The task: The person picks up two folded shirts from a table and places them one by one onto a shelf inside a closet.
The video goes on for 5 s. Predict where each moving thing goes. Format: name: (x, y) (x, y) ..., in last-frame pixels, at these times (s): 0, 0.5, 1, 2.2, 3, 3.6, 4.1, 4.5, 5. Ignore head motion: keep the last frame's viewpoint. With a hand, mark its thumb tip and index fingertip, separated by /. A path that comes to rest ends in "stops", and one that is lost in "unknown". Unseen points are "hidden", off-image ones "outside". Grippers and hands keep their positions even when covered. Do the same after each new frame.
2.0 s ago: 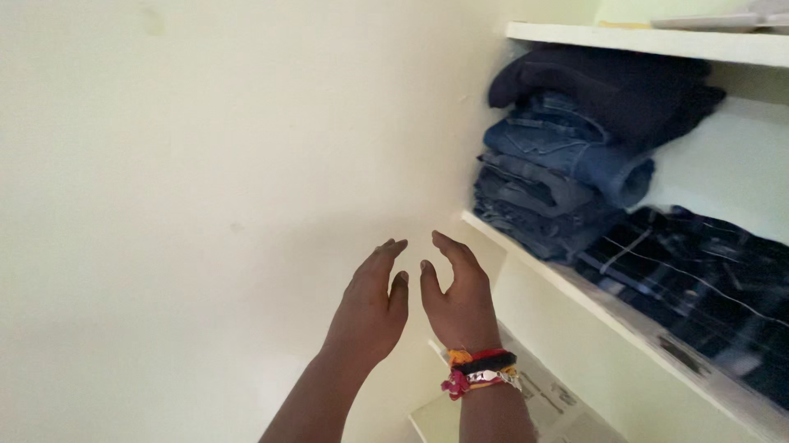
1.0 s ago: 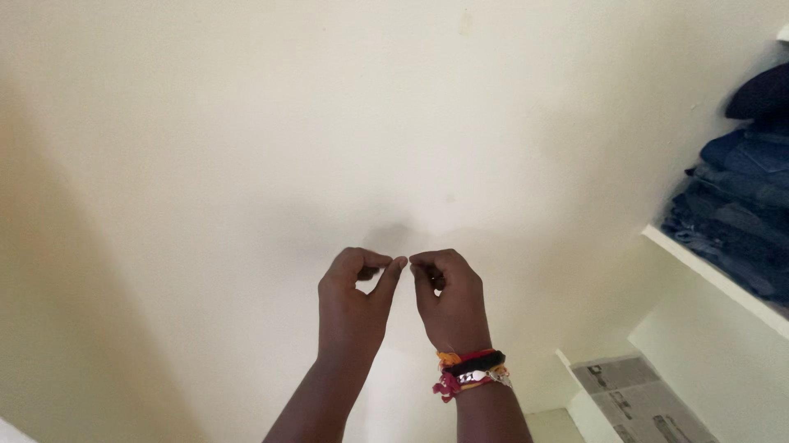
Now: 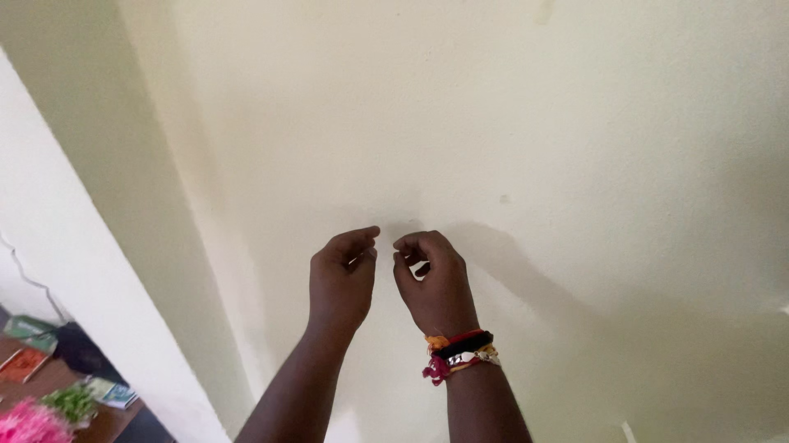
left hand: (371, 250)/(374, 234) (343, 278)/(334, 269) (252, 312)/(252, 306) outside outside outside outside outside outside
right hand: (397, 257)/(398, 247) (358, 288)/(356, 276) (284, 313)/(281, 299) outside outside outside outside outside outside

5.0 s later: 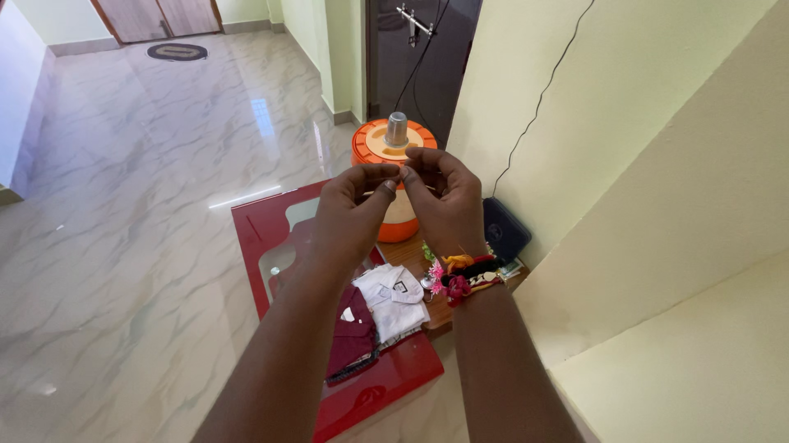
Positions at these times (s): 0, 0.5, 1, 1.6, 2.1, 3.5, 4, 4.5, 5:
left hand: (393, 183)/(397, 170) (395, 152)/(398, 149) (362, 128)/(369, 121) (339, 151)/(346, 143) (310, 171)/(319, 171) (295, 259)/(312, 269) (303, 275)/(323, 295) (311, 294)/(323, 314) (318, 317)/(315, 334)
right hand: (406, 171)/(409, 154) (408, 152)/(411, 137) (372, 131)/(379, 119) (348, 153)/(359, 142) (321, 174)/(332, 174) (335, 278)/(336, 279) (339, 306)/(347, 305) (339, 325)/(351, 324) (327, 348)/(342, 342)

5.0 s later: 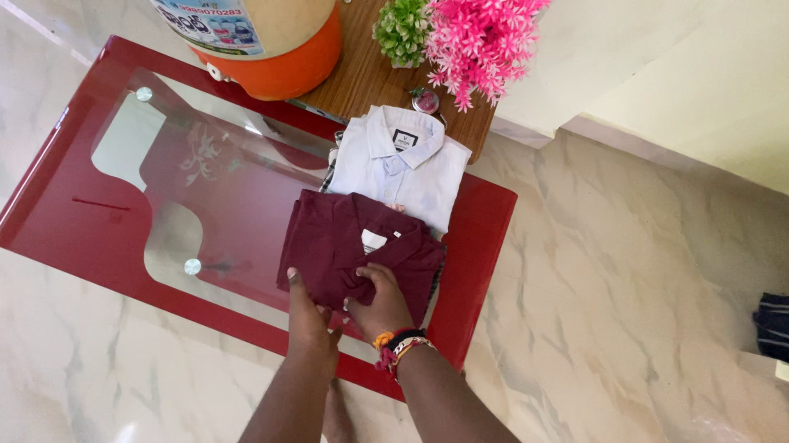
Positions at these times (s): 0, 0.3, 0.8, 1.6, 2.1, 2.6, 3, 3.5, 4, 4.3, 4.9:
folded maroon shirt: (356, 256) (354, 258) (327, 241) hidden hidden hidden hidden hidden hidden hidden hidden
left hand: (291, 275)/(304, 293) (306, 279)/(324, 300) (317, 268)/(324, 266) unknown
right hand: (348, 301)/(359, 273) (347, 309)/(359, 271) (344, 310)/(338, 242) unknown

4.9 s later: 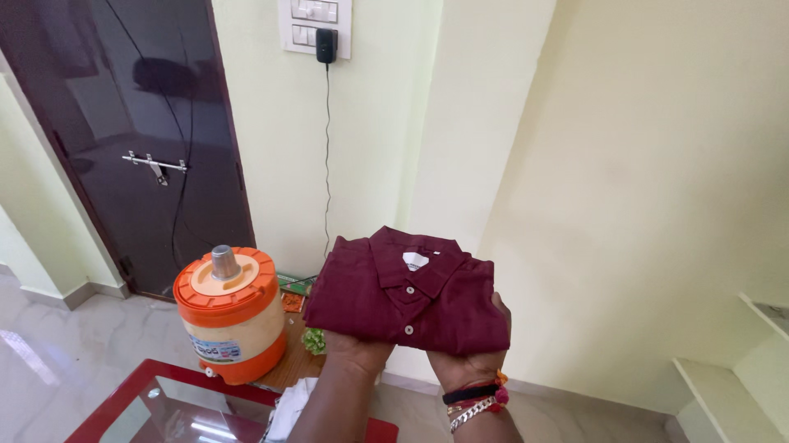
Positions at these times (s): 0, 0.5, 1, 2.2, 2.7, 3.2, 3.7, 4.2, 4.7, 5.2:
folded maroon shirt: (408, 295) (507, 295) (570, 298) (595, 249) (645, 252) (723, 245) (777, 243) outside outside outside
left hand: (337, 279)/(371, 261) (433, 279)/(461, 261) (497, 277)/(523, 263) (532, 221)/(554, 217) (585, 220)/(608, 218) (664, 213)/(687, 211) (715, 213)/(733, 212) (732, 208)/(754, 208) (735, 195)/(759, 197) (753, 196)/(778, 200)
right hand: (497, 290)/(462, 262) (598, 299)/(557, 269) (664, 304)/(622, 275) (678, 268)/(649, 245) (734, 276)/(707, 249) outside/(786, 244) outside outside outside outside

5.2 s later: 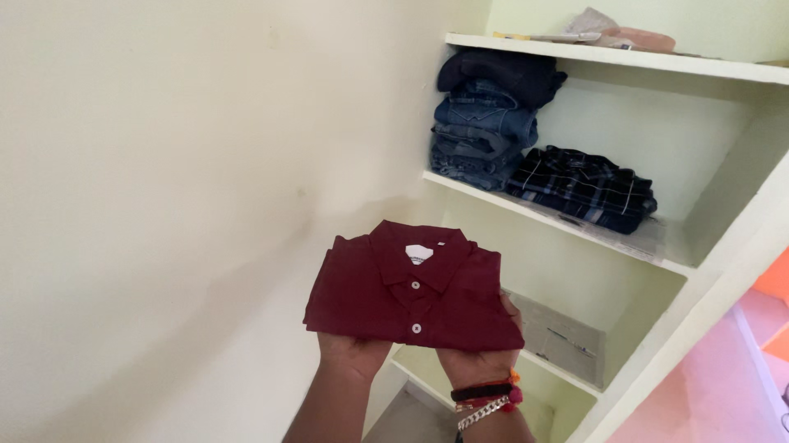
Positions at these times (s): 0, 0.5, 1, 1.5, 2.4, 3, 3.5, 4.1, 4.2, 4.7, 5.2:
folded maroon shirt: (414, 289) (448, 269) (495, 237) (502, 221) (504, 204) (519, 196) (558, 181) (584, 176) (582, 173) (577, 160) (569, 149)
left hand: (337, 274)/(364, 260) (378, 244)/(404, 234) (430, 218)/(452, 213) (444, 203)/(466, 199) (449, 181)/(468, 176) (472, 170)/(495, 169) (514, 168)/(529, 160) (532, 150)/(545, 157) (549, 157)/(548, 162) (547, 167)/(532, 149) (540, 155)/(527, 131)
right hand: (505, 292)/(481, 263) (540, 280)/(511, 250) (585, 246)/(550, 223) (583, 232)/(554, 211) (572, 221)/(557, 199) (588, 200)/(571, 183) (628, 183)/(600, 168) (627, 185)/(629, 172) (627, 179)/(629, 165) (631, 158)/(623, 151) (612, 137)/(609, 146)

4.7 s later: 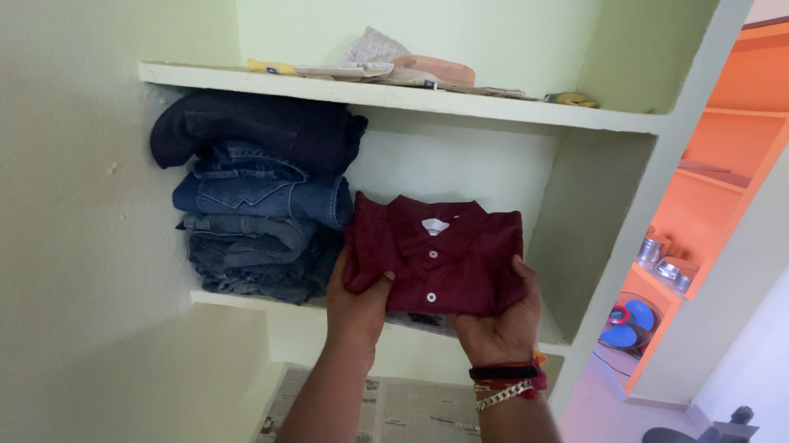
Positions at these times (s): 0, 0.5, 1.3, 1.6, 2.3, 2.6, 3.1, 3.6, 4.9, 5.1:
folded maroon shirt: (434, 257) (413, 232) (414, 232) (414, 233) (417, 230) (416, 229) (416, 229) (417, 227) (429, 242) (429, 242)
left hand: (392, 276)/(358, 241) (372, 248)/(341, 210) (393, 277)/(402, 232) (381, 268)/(397, 230) (386, 249)/(393, 222) (399, 230)/(399, 208) (395, 238)/(394, 216) (397, 237)/(396, 222) (361, 251)/(368, 227) (351, 262)/(353, 238)
right hand: (516, 256)/(490, 232) (468, 210)/(459, 214) (413, 282)/(414, 232) (418, 273)/(411, 226) (418, 250)/(420, 229) (410, 229)/(422, 202) (409, 236)/(418, 216) (410, 229)/(417, 218) (379, 253)/(379, 234) (366, 267)/(366, 244)

